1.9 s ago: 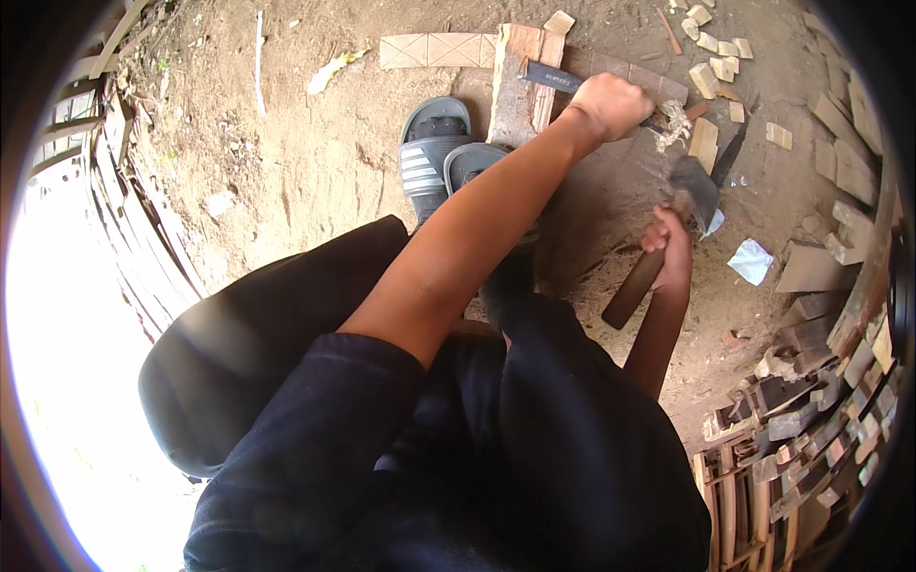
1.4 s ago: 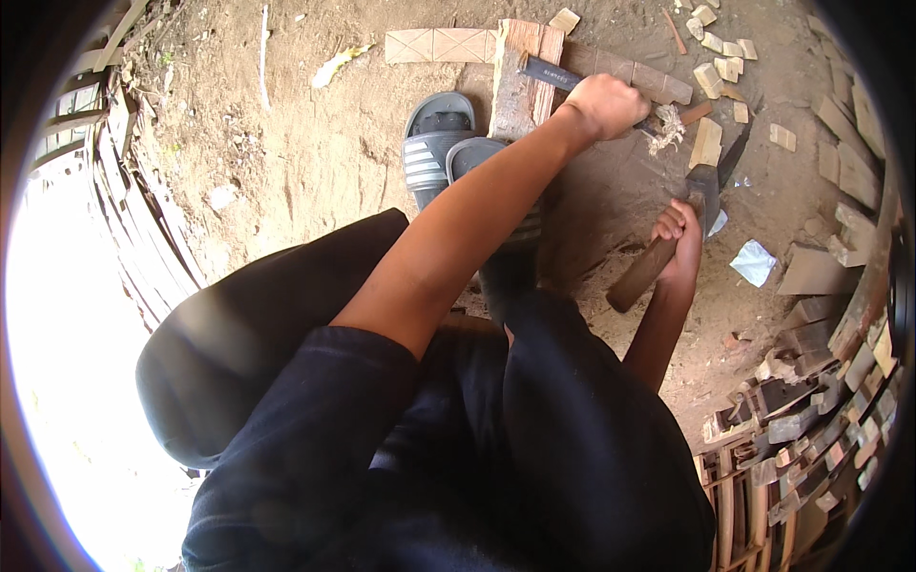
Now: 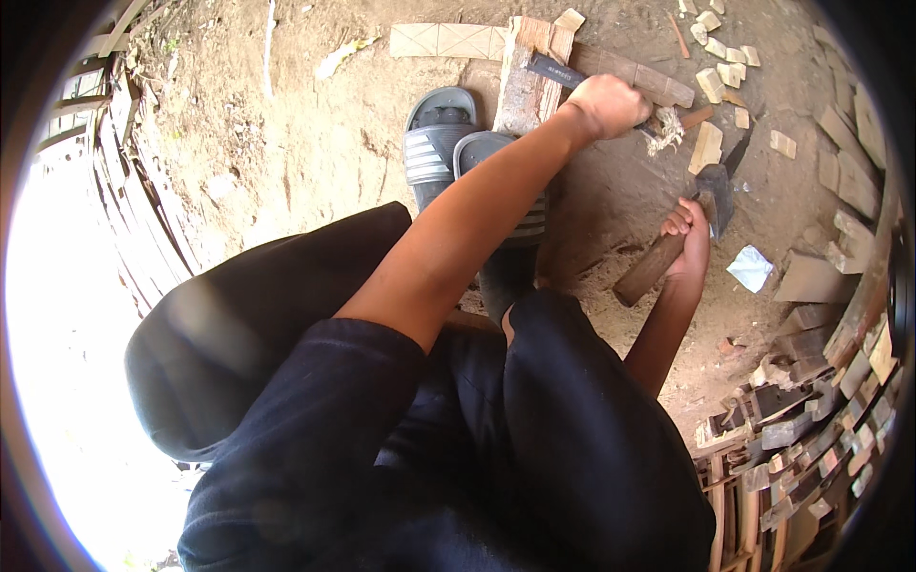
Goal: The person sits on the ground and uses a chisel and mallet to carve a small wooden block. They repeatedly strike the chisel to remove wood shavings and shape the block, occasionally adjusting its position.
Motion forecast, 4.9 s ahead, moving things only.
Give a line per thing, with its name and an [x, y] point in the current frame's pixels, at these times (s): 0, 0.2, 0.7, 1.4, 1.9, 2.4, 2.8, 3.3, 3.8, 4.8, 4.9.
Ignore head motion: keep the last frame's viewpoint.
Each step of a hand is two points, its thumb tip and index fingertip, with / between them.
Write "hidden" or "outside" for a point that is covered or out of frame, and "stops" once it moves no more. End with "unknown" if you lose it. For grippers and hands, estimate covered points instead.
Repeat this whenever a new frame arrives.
metal chisel with frayed wooden handle: [603, 96] [598, 98] [596, 101] [592, 96] [589, 95] [583, 92] [576, 92] [573, 93] [568, 98] [495, 141] [490, 141]
hatchet with wooden handle: [684, 230] [655, 234] [647, 241] [654, 238] [653, 234] [637, 228] [634, 231] [629, 231] [636, 240] [606, 240] [604, 240]
left hand: [622, 114]/[618, 116] [620, 118]/[617, 116] [619, 118]/[617, 117] [616, 114]/[613, 115] [614, 112]/[611, 113] [607, 112]/[603, 111] [597, 108]/[601, 104] [596, 106]/[594, 103] [593, 122]/[591, 113] [486, 198]/[519, 182] [483, 199]/[509, 183]
right hand: [674, 195]/[679, 206] [642, 203]/[647, 205] [640, 207]/[646, 214] [650, 203]/[654, 213] [653, 193]/[659, 209] [629, 196]/[639, 210] [630, 191]/[640, 208] [626, 193]/[634, 199] [628, 199]/[638, 211] [592, 217]/[596, 223] [589, 217]/[594, 223]

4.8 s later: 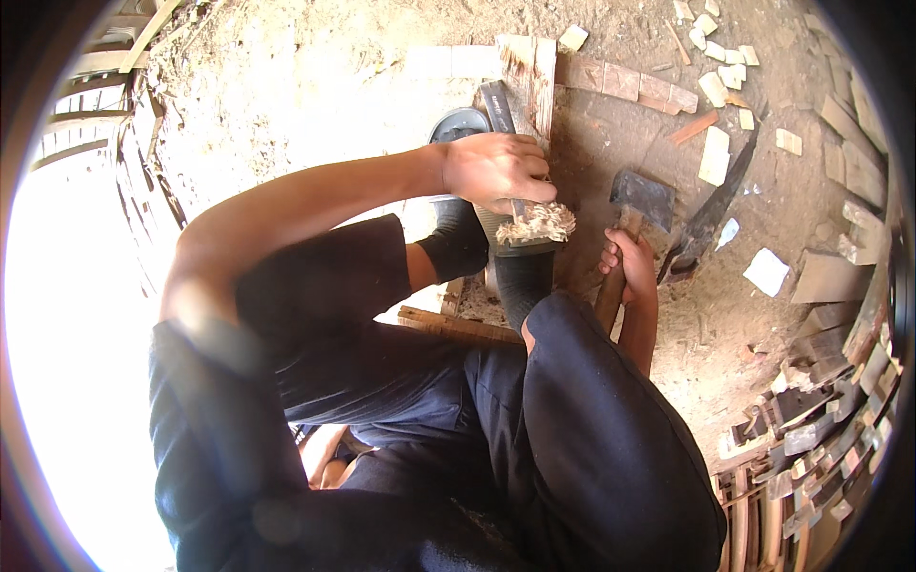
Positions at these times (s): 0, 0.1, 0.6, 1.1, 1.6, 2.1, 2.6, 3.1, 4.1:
metal chisel with frayed wooden handle: [512, 156] [507, 156] [504, 171] [503, 161] [499, 156] [499, 142] [501, 142] [503, 130] [516, 124]
hatchet with wooden handle: [623, 250] [621, 250] [621, 255] [636, 247] [637, 256] [608, 273] [576, 269] [551, 275] [561, 279]
left hand: [505, 211]/[536, 194] [502, 212]/[526, 196] [499, 216]/[506, 215] [500, 206]/[507, 205] [497, 198]/[510, 199] [495, 183]/[504, 180] [502, 182]/[504, 173] [495, 173]/[512, 166] [508, 174]/[529, 156]
right hand: [608, 228]/[613, 234] [606, 228]/[611, 234] [607, 231]/[608, 235] [633, 224]/[620, 234] [644, 231]/[619, 239] [595, 285]/[612, 244] [557, 282]/[565, 247] [535, 284]/[539, 248] [540, 292]/[548, 256]

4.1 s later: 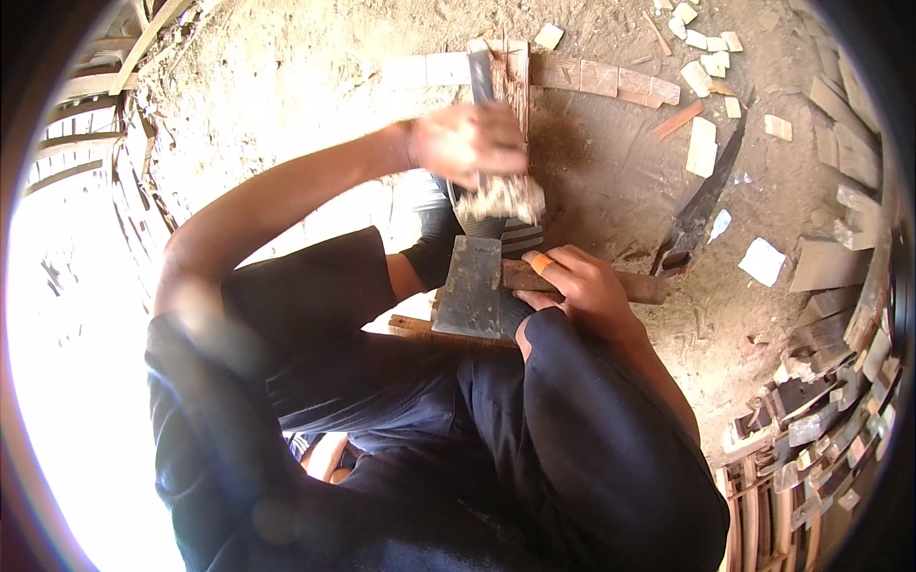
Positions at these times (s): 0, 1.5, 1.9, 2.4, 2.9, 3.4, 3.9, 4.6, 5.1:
metal chisel with frayed wooden handle: [488, 129] [492, 156] [486, 148] stops
hatchet with wooden handle: [542, 280] [552, 288] [555, 279] [544, 259] [541, 285] [555, 252] [551, 264] [554, 272] [555, 264]
left hand: [484, 179]/[503, 160] [484, 208]/[500, 191] [475, 198]/[492, 184] [471, 190]/[485, 180] [470, 192]/[486, 181] [477, 188]/[487, 176] [472, 190]/[486, 177] [480, 184]/[486, 174] [488, 185]/[494, 172]
right hand: [523, 294]/[528, 259] [537, 303]/[539, 267] [538, 296]/[535, 262] [526, 286]/[525, 252] [521, 297]/[516, 265] [537, 274]/[537, 239] [536, 285]/[538, 252] [533, 294]/[534, 258] [536, 278]/[538, 244]

